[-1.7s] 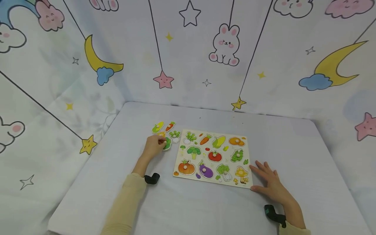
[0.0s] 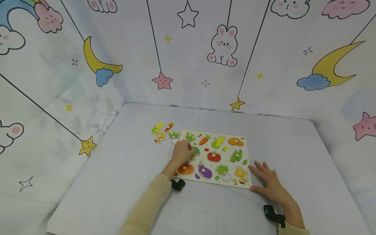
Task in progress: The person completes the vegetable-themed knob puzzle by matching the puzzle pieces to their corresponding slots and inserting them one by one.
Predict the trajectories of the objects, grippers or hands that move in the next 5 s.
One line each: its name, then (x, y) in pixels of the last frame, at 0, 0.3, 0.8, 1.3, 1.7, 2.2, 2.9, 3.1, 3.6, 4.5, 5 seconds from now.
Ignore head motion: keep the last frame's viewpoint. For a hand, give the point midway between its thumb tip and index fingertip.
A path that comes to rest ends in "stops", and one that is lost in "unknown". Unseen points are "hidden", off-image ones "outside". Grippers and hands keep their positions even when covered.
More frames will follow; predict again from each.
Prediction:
yellow mushroom puzzle piece: (159, 138) (159, 138) (159, 138) (160, 137) (161, 137) (161, 137) (194, 144) (218, 154) (241, 171) (243, 176) (243, 176)
left hand: (194, 152) (194, 153) (194, 152) (167, 134) (161, 136) (161, 136) (195, 144) (219, 153) (242, 169) (243, 177) (243, 177)

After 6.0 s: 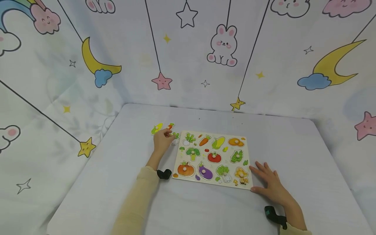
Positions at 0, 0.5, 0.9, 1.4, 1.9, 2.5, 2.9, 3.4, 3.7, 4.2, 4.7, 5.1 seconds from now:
white radish puzzle piece: (175, 138) (175, 137) (175, 137) (187, 137) (190, 139) stops
orange carrot puzzle piece: (170, 127) (170, 127) (170, 127) (170, 127) (170, 127) (170, 127) (170, 127) (170, 127) (170, 127) (170, 127) (172, 126) (185, 125)
left hand: (174, 134) (174, 138) (174, 137) (186, 136) (190, 138) (190, 139) (190, 139) (185, 134) (171, 125) (169, 127) (172, 126) (186, 126)

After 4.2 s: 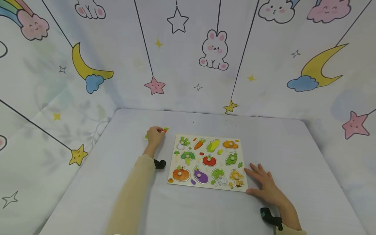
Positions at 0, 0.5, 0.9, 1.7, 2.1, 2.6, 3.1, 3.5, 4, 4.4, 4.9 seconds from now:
orange carrot puzzle piece: (164, 131) (166, 130) (179, 129) (200, 142) stops
yellow corn puzzle piece: (147, 136) (147, 136) (147, 136) (147, 136) (147, 136) (147, 136) (147, 136) (147, 136) (151, 133) (152, 133) (162, 128)
left hand: (163, 131) (166, 130) (180, 130) (200, 142) (200, 143) (201, 144) (196, 140) (166, 128) (151, 133) (151, 133) (161, 129)

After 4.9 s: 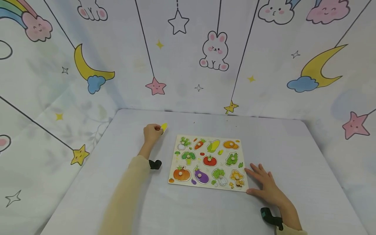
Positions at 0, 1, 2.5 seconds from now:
yellow corn puzzle piece: (163, 128) (213, 138) (216, 145)
left hand: (162, 129) (213, 138) (216, 146)

